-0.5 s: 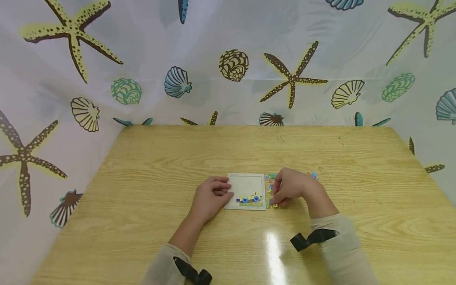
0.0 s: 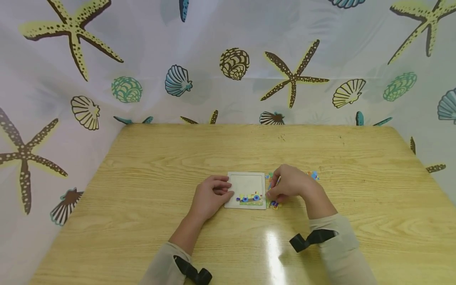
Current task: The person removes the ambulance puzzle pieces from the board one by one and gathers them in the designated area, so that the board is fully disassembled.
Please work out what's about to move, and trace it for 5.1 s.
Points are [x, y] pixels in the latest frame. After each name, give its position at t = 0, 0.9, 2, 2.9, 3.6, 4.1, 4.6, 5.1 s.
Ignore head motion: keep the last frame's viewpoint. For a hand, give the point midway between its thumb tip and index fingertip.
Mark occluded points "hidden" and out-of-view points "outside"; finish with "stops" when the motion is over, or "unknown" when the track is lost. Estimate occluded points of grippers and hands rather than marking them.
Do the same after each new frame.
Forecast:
puzzle piece with blue wheel and purple tabs: [244, 200] [244, 201] [248, 199] [283, 201] [297, 203] stops
right hand: [255, 189] [235, 195] [238, 191] [268, 193] [279, 196] [274, 192] [256, 188] [243, 192]

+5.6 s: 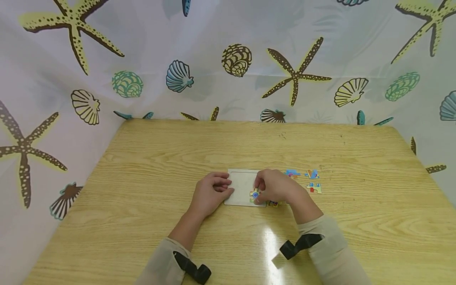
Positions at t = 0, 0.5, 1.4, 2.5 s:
yellow-green corner puzzle piece with blue wheel: [256, 196] [257, 192] [284, 195] [322, 202]
right hand: [241, 190] [242, 183] [266, 185] [297, 191]

